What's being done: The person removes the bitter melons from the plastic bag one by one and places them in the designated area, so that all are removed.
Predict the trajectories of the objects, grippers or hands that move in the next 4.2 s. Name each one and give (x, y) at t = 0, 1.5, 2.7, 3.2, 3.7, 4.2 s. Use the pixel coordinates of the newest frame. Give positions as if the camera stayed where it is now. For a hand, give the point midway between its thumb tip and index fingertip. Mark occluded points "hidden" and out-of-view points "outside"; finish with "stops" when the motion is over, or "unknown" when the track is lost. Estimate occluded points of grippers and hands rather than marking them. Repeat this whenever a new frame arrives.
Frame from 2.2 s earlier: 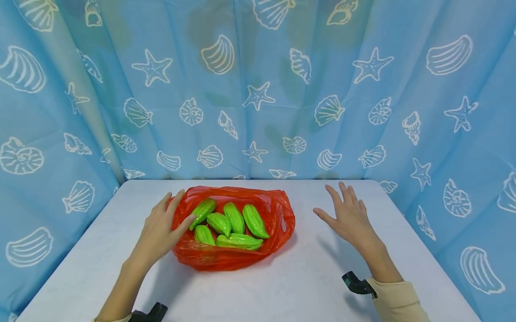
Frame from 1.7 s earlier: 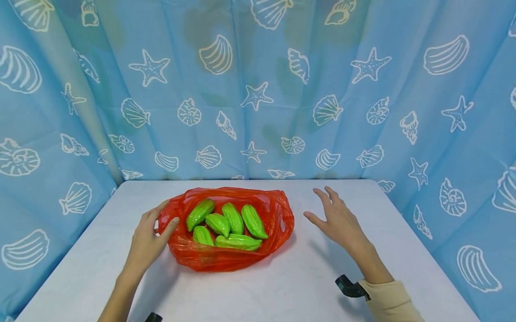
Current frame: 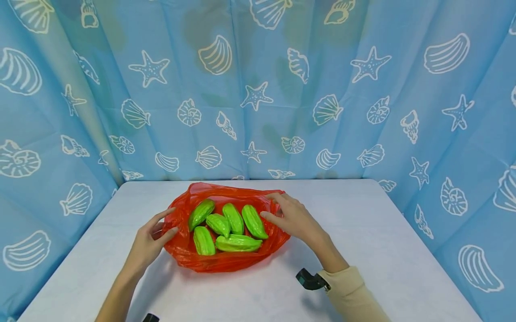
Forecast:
right hand: (268, 205) (256, 213) (256, 217) (257, 215) (256, 212) (262, 211)

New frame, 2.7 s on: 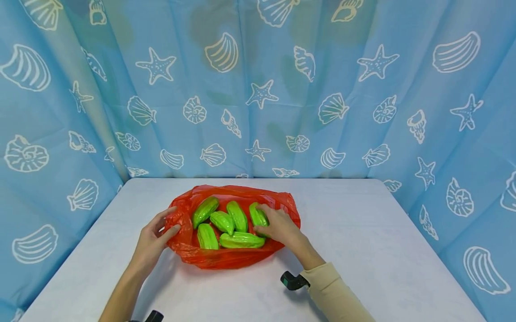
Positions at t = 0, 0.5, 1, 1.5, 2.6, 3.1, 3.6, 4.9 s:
green bitter melon: (259, 217) (260, 217) (259, 212) (264, 211) (290, 198) (303, 194) (309, 195) (310, 205)
right hand: (260, 215) (261, 213) (261, 210) (266, 210) (292, 196) (304, 191) (310, 191) (311, 200)

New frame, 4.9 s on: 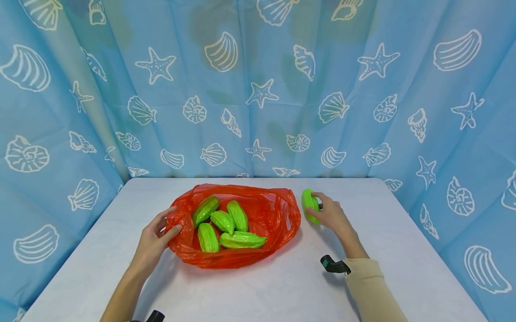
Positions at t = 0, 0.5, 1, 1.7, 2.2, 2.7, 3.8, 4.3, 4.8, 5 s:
right hand: (311, 200) (311, 199) (312, 198) (313, 199) (315, 194) (313, 189) (296, 194) (286, 201) (278, 208) (275, 210)

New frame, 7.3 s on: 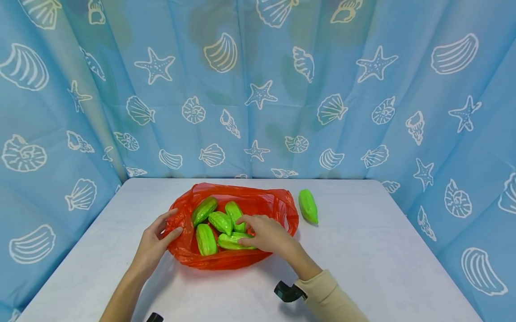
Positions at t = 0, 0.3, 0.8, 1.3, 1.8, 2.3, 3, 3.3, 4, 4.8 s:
long green bitter melon: (237, 241) (237, 241) (236, 241) (237, 244) (236, 245) (236, 245) (239, 238) (245, 234) (256, 223) (288, 208)
right hand: (242, 231) (242, 233) (242, 236) (242, 240) (241, 242) (242, 242) (245, 235) (250, 231) (259, 221) (289, 207)

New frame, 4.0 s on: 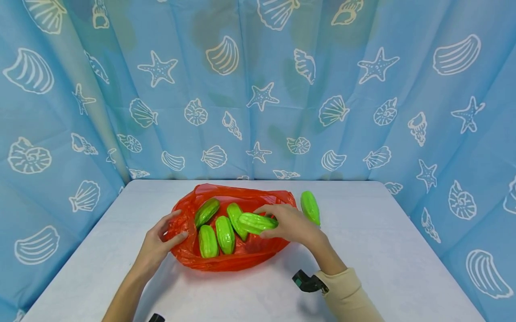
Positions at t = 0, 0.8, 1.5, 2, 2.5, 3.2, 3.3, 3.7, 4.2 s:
long green bitter melon: (258, 224) (289, 209) (306, 202) (316, 201) (325, 201) (327, 201) (326, 202) stops
right hand: (261, 222) (291, 209) (307, 202) (317, 199) (325, 197) (327, 198) stops

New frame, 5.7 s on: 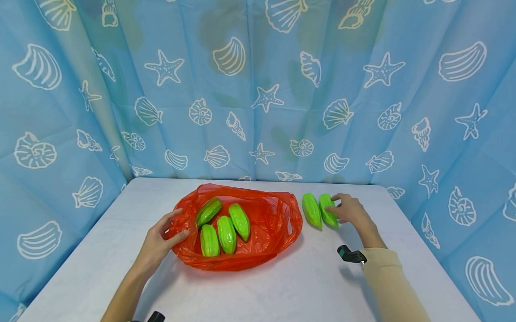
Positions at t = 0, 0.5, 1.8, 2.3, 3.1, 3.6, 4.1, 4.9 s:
right hand: (331, 203) (329, 201) (308, 192) (294, 194) (273, 212) (259, 215) (247, 214) (239, 212)

